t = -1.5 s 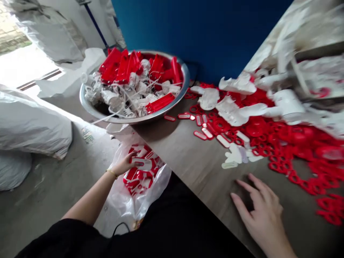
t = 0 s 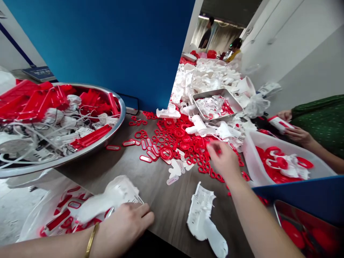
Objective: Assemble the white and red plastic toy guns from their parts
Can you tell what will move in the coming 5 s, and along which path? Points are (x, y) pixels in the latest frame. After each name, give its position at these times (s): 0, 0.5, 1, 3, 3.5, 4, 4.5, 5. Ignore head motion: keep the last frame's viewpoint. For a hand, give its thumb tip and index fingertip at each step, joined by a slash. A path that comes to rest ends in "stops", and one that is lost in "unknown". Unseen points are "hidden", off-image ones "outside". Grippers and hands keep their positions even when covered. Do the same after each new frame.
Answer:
white toy gun half shell: (114, 196) (123, 162) stops
white toy gun half shell: (198, 126) (198, 125) (199, 127) hidden hidden (167, 183) stops
red battery holder wired to white motor: hidden hidden hidden (41, 99) outside (157, 1) (187, 120) (205, 153)
red battery holder wired to white motor: hidden hidden hidden hidden outside (149, 53) (181, 128) (150, 141)
red battery holder wired to white motor: hidden hidden hidden hidden outside (152, 65) (188, 136) (153, 151)
left hand: (144, 218)/(145, 228) (157, 172)/(155, 172) (192, 125)/(194, 118) (61, 103)/(52, 103) outside (179, 27)/outside (193, 123)/(184, 112) (160, 147)/(155, 142)
right hand: (209, 149)/(209, 146) (200, 121)/(204, 127) (202, 122)/(200, 127) (169, 171)/(168, 153) unknown

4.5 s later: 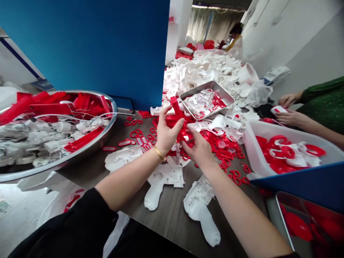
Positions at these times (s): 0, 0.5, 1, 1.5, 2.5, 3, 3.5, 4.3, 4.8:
red battery holder wired to white motor: (176, 115) (200, 147) (245, 200) (203, 216) (194, 222) (197, 217) (194, 220) (196, 218) (196, 231)
red battery holder wired to white motor: (172, 123) (143, 139) (145, 152) stops
red battery holder wired to white motor: (177, 130) (146, 149) (139, 170) stops
left hand: (181, 117)/(171, 107) (151, 144)/(147, 139) (174, 153)/(193, 164) (194, 186)/(193, 170) (194, 184)/(192, 172) (196, 186)/(196, 173) (196, 184)/(195, 177) (205, 182)/(204, 178) (219, 209)/(214, 192)
right hand: (182, 142)/(186, 126) (194, 148)/(193, 144) (208, 170)/(199, 174) (197, 201)/(198, 194) (199, 203)/(200, 203) (200, 198)/(203, 199) (202, 197)/(203, 190) (199, 190)/(200, 185) (217, 213)/(214, 217)

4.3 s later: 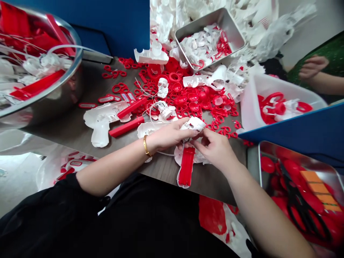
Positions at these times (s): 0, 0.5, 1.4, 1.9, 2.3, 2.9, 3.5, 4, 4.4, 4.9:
white toy gun half shell: (185, 155) (185, 155) (185, 155) (185, 155) (184, 157) (183, 160) (191, 153) (184, 160) (183, 162) (179, 167)
red battery holder wired to white motor: (187, 163) (187, 173) (185, 171) (183, 172) (203, 154) (187, 152) (185, 156) stops
left hand: (200, 131)/(198, 129) (210, 155)/(206, 142) (200, 147)/(196, 135) (200, 148)/(197, 137) (195, 165)/(202, 142) (191, 163)/(190, 139) (192, 164)/(193, 139) (192, 158)/(192, 137) (189, 157)/(192, 134) (188, 156)/(193, 133)
right hand: (192, 142)/(193, 137) (207, 159)/(204, 162) (196, 152)/(197, 155) (194, 155)/(195, 156) (202, 161)/(204, 140) (198, 154)/(190, 139) (205, 150)/(204, 138) (196, 148)/(199, 138) (193, 151)/(197, 143) (193, 150)/(192, 145)

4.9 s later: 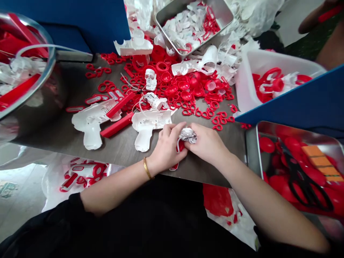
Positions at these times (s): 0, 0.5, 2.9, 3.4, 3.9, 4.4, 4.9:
white toy gun half shell: (176, 159) (180, 145) (188, 150) stops
red battery holder wired to white motor: (180, 147) (222, 152) hidden (180, 147) (177, 157) (183, 157) (182, 157)
left hand: (184, 147)/(186, 123) (194, 161)/(195, 131) (76, 128)/(105, 146) (178, 90)/(176, 92) (186, 107)/(181, 103) (190, 116)/(188, 108) (190, 119)/(182, 106)
right hand: (189, 140)/(187, 135) (230, 157)/(244, 150) unknown

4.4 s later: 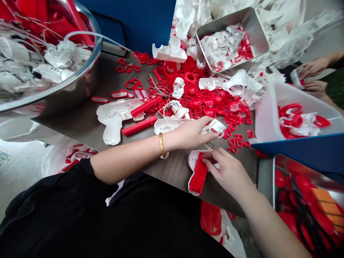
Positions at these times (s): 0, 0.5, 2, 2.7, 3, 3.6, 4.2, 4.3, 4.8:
white toy gun half shell: (195, 162) (195, 162) (195, 162) (195, 162) (195, 162) (195, 162) (202, 163) (202, 163) (197, 164)
red battery holder wired to white motor: (199, 173) (200, 174) (208, 171) (205, 176) (205, 177) (203, 175) (207, 168) (206, 168) (203, 165)
left hand: (217, 135)/(214, 126) (217, 139)/(206, 121) (218, 147)/(221, 144) (227, 156)/(235, 138) (231, 157)/(237, 139) (220, 153)/(226, 138) (215, 171)/(217, 151) (211, 171)/(215, 152) (209, 170)/(210, 152)
right hand: (204, 158)/(204, 160) (215, 159)/(215, 158) (221, 169)/(215, 167) (224, 163)/(222, 160) (225, 163)/(222, 164) (218, 162)/(217, 161) (227, 167)/(227, 154) (223, 167)/(223, 155) (217, 169)/(215, 162)

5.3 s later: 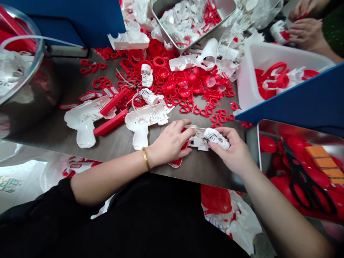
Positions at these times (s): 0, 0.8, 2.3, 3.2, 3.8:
white toy gun half shell: (191, 143) (185, 150) (186, 153) (168, 156) (182, 151)
red battery holder wired to white motor: (182, 152) (180, 154) (186, 151) (168, 156) (172, 161)
left hand: (191, 148)/(193, 134) (189, 149)/(190, 136) (198, 152)/(192, 139) (192, 142)/(195, 141) (193, 145)/(196, 136)
right hand: (208, 143)/(214, 131) (200, 147)/(200, 135) (200, 149)/(202, 140) (183, 151)/(178, 151) (219, 127)/(217, 127)

